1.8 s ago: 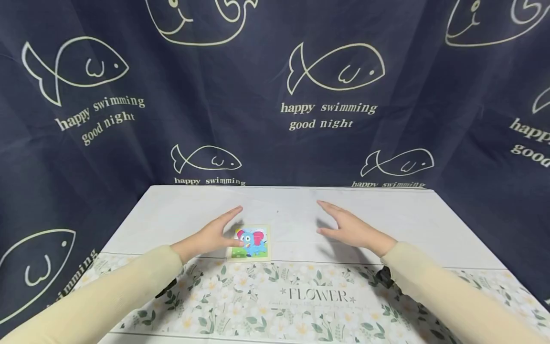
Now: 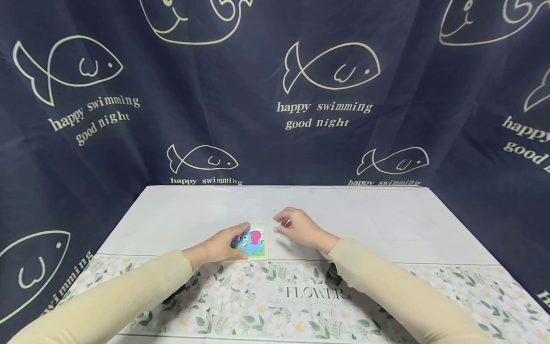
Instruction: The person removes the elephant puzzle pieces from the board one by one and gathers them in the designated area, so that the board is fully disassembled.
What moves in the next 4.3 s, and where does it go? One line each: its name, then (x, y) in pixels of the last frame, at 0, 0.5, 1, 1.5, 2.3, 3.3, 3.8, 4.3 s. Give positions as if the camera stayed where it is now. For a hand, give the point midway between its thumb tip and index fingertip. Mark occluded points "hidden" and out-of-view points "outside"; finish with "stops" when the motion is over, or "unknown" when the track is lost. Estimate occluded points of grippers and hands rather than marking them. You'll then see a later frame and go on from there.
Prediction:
right hand: (279, 225) (270, 229) stops

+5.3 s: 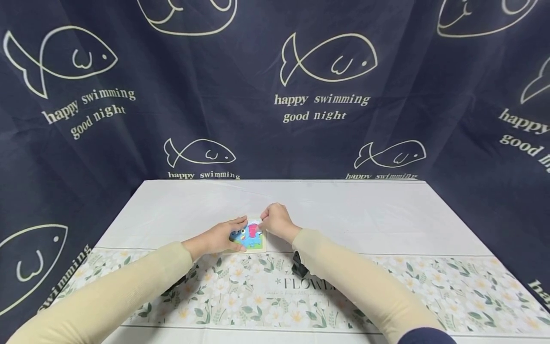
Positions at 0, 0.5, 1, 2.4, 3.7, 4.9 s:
white and pink puzzle piece: (255, 225) (256, 223) (255, 223) (256, 222) (263, 215) (285, 203)
right hand: (265, 225) (264, 222) (263, 222) (265, 221) (271, 212) (293, 201)

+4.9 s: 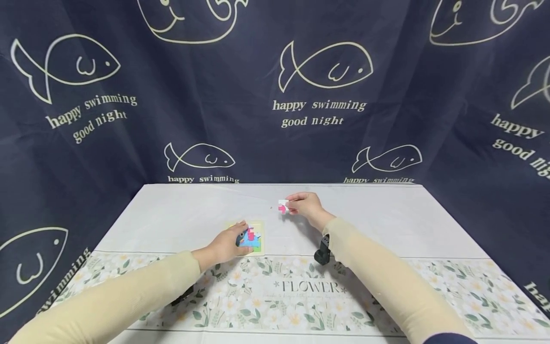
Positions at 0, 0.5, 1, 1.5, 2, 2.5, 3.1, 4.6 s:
right hand: (291, 204) (294, 206) (294, 209) (295, 209) (293, 207) (288, 205) (276, 210) (261, 232)

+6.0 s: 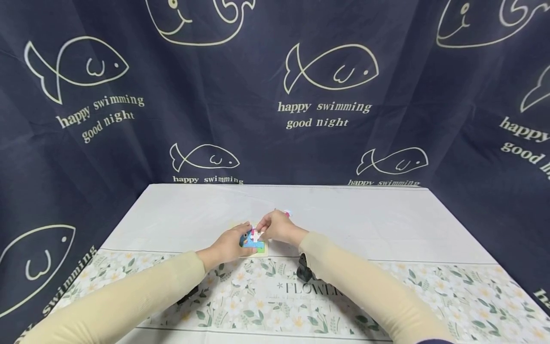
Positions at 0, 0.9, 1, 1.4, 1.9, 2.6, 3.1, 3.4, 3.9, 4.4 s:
pink, blue and white puzzle piece: (258, 234) (257, 235) (257, 235) (258, 234) (266, 229) (283, 217) (291, 216) (292, 220) (290, 223) (288, 225)
right hand: (264, 237) (266, 234) (266, 234) (267, 233) (275, 226) (293, 216) (301, 214) (301, 217) stops

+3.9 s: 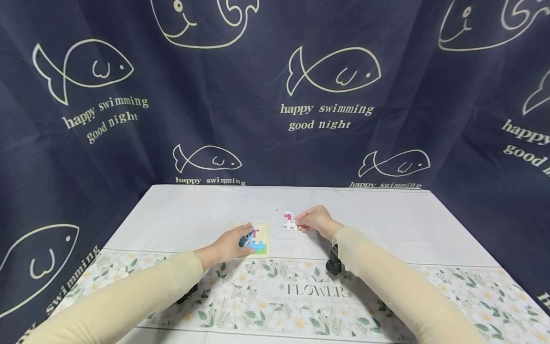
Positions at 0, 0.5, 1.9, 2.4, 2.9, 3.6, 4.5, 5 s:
right hand: (301, 223) (302, 220) (292, 222) (285, 224) (277, 228) (267, 233) (267, 242) (266, 244)

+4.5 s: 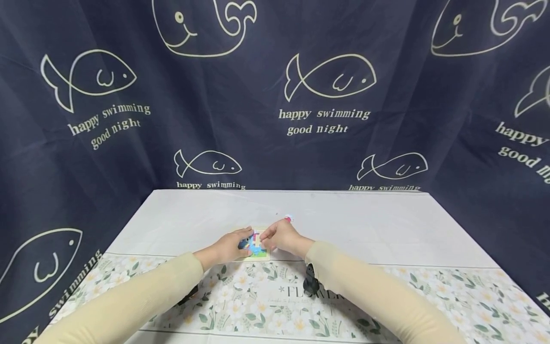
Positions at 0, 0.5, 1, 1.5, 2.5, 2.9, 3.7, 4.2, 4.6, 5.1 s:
blue and green puzzle piece: (260, 251) (260, 251) (260, 251) (261, 249) (260, 247) (260, 245) (274, 232) (285, 224) (289, 223) (294, 221)
right hand: (267, 244) (266, 246) (266, 247) (267, 246) (267, 244) (268, 242) (280, 230) (292, 221) (296, 220) (300, 219)

